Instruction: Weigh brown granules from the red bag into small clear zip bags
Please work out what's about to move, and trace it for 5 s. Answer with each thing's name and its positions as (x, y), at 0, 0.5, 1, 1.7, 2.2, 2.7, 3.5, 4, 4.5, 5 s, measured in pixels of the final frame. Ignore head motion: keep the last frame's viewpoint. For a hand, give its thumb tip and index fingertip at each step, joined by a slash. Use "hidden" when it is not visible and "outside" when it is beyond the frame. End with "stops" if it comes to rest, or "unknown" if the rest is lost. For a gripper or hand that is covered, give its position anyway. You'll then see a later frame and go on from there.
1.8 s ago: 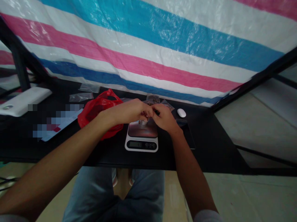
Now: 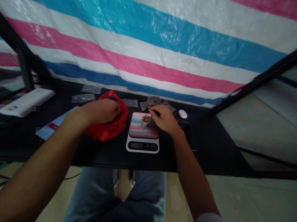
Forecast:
small clear zip bag: (130, 103) (130, 103) (130, 103) (130, 103) (130, 103) (130, 103) (130, 103) (130, 103) (133, 104) (133, 89)
left hand: (119, 113)/(119, 117) (112, 116)/(116, 118) (122, 113)/(128, 115) (147, 118)/(151, 122) (148, 119)/(154, 119) (149, 119)/(155, 119) (146, 112)/(154, 114) (150, 116)/(153, 116) (136, 107)/(140, 99) (141, 98)/(142, 85)

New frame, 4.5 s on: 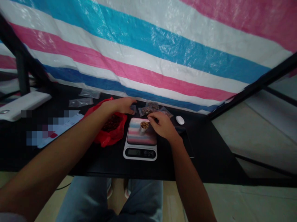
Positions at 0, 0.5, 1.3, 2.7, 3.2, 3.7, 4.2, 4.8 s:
small clear plastic cup: (144, 127) (144, 127) (146, 124) (146, 123) (144, 116) (143, 117) (147, 121) (144, 125)
small clear zip bag: (132, 109) (133, 96) (134, 122) (134, 122) (134, 116) (132, 116) (128, 105) (129, 105)
left hand: (134, 113)/(138, 105) (139, 104)/(141, 91) (138, 129)/(144, 113) (141, 128)/(145, 113) (141, 124)/(143, 107) (141, 123)/(143, 105) (136, 108)/(133, 95) (135, 106)/(137, 99)
right hand: (149, 118)/(146, 120) (151, 118)/(147, 118) (144, 131)/(143, 123) (143, 126)/(141, 120) (143, 121)/(140, 111) (143, 121)/(144, 113) (146, 125)/(145, 116) (149, 115)/(148, 110)

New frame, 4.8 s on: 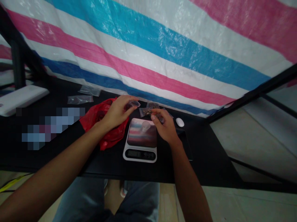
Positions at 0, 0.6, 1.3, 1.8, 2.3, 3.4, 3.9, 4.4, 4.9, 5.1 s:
red plastic bag: (103, 121) (103, 121) (103, 121) (103, 121) (103, 127) (83, 126) (77, 128) (85, 133) (95, 137) (94, 135)
small clear zip bag: (133, 106) (138, 114) stops
left hand: (137, 107)/(139, 100) (136, 112)/(139, 105) (118, 119)/(122, 118) (114, 117)/(120, 117) (113, 108)/(115, 99) (89, 98)/(89, 100) (84, 104)/(86, 104) (89, 111)/(98, 102) (99, 143)/(104, 127) (98, 140)/(106, 126)
right hand: (151, 117)/(150, 112) (151, 117)/(148, 115) (149, 116)/(144, 113) (151, 114)/(146, 111) (155, 113)/(148, 112) (123, 127)/(117, 132) (121, 121)/(112, 121) (115, 126)/(108, 123) (113, 143)/(113, 136) (111, 139)/(111, 132)

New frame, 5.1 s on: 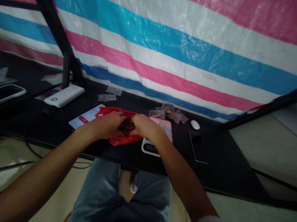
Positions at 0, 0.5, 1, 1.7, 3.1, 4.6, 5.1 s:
left hand: (122, 132)/(128, 122) (124, 127)/(127, 126) (126, 127)/(129, 126) (126, 122)/(126, 124) (124, 121)/(126, 122) (155, 116)/(157, 117) (165, 122)/(166, 125)
right hand: (132, 132)/(132, 127) (129, 128)/(128, 126) (130, 128)/(128, 127) (132, 125)/(129, 125) (164, 122)/(162, 124) (168, 118)/(165, 121) (172, 113)/(168, 115)

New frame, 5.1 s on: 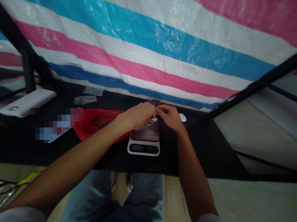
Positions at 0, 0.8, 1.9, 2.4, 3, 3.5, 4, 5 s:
red plastic bag: (101, 125) (101, 125) (101, 125) (105, 128) (111, 124) stops
left hand: (150, 119)/(151, 123) (149, 115)/(152, 120) (150, 120)/(150, 125) (119, 121)/(114, 121) (114, 123)/(124, 121) (117, 125)/(121, 126) (116, 121)/(120, 123) (150, 119)/(149, 126)
right hand: (156, 109)/(153, 111) (156, 111)/(154, 113) (155, 114)/(153, 116) (154, 114)/(152, 117) (153, 116)/(151, 118) (154, 116)/(151, 118) (154, 116)/(152, 117) (156, 115)/(153, 117)

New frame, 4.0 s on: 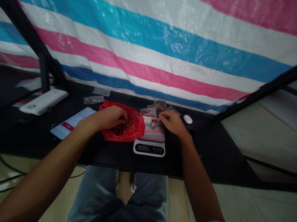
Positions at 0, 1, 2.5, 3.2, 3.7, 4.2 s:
left hand: (122, 121)/(126, 123) (156, 119)/(155, 126) (126, 121)/(130, 124) (126, 124)/(129, 126) stops

